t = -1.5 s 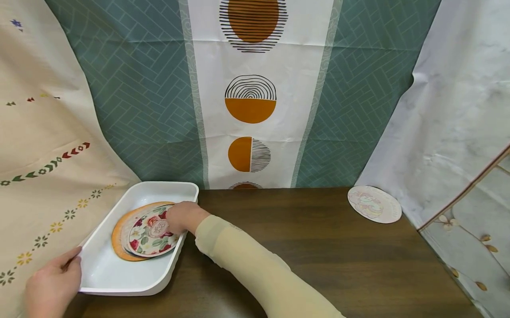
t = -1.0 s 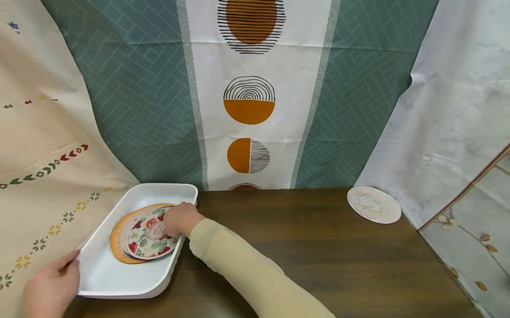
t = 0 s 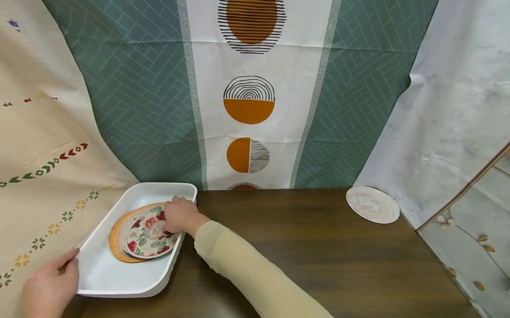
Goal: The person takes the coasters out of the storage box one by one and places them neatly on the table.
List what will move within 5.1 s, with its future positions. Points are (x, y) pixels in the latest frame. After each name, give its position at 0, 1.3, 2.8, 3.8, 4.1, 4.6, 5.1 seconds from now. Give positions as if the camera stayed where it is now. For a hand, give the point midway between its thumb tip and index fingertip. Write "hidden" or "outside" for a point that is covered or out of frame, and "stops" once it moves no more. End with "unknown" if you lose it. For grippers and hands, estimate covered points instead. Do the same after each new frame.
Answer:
floral round coaster: (153, 231) (149, 233) (149, 221) (190, 209) (201, 207) (216, 205) (235, 203)
right hand: (163, 224) (153, 212) (163, 203) (205, 198) (216, 198) (231, 197) (248, 196)

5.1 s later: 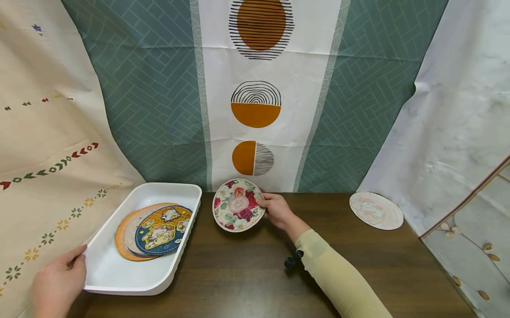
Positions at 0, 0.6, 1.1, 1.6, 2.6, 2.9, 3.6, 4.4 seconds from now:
floral round coaster: (239, 205) (261, 207) (276, 204) (290, 203) (314, 206) (321, 207) (327, 209) (329, 210)
right hand: (252, 199) (273, 200) (288, 199) (302, 199) (327, 201) (333, 202) (340, 205) (348, 206)

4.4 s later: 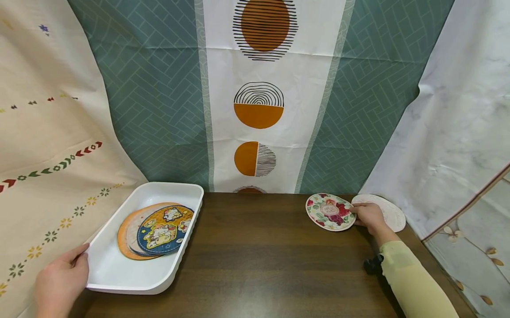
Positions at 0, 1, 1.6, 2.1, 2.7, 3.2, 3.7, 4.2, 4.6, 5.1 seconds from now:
right hand: (350, 208) (352, 215) (349, 207) (335, 196) (310, 191) (286, 191) (258, 197) (236, 201) (220, 206) (206, 208)

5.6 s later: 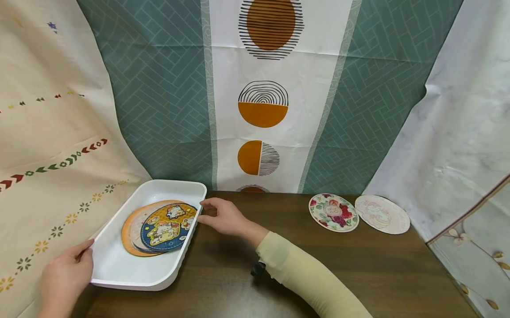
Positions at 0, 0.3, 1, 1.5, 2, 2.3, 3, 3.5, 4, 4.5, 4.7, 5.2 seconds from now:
right hand: (196, 212) (189, 213) (177, 214) (172, 218) (174, 220) (174, 223) (172, 226) (173, 225) (172, 220) (172, 224) (171, 222) (172, 216)

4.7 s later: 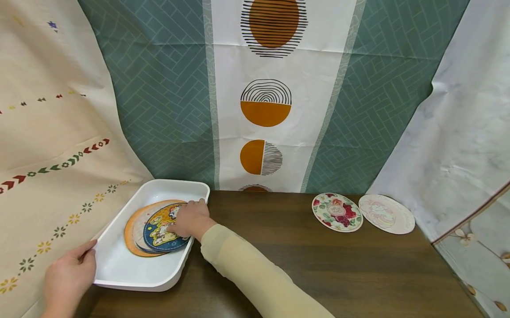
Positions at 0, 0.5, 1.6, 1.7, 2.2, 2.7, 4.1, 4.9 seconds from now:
blue and yellow cartoon coaster: (171, 226) (171, 226) (168, 229) (168, 229) (165, 230) (160, 230) (159, 223) (178, 216)
right hand: (174, 222) (174, 216) (174, 218) (174, 218) (172, 217) (166, 214) (171, 206) (194, 205)

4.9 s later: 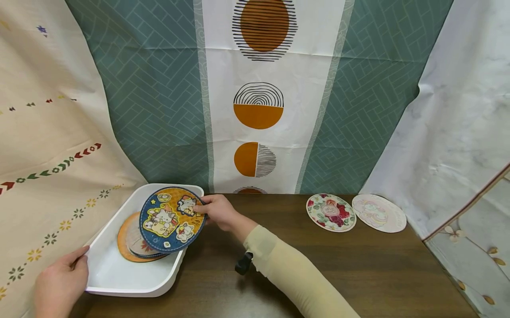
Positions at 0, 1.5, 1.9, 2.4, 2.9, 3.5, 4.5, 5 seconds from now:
blue and yellow cartoon coaster: (172, 219) (222, 207) (236, 206) (252, 208) (265, 210) (276, 215) (282, 213) (283, 213)
right hand: (188, 208) (237, 200) (249, 200) (264, 201) (276, 203) (287, 207) (296, 205) (299, 204)

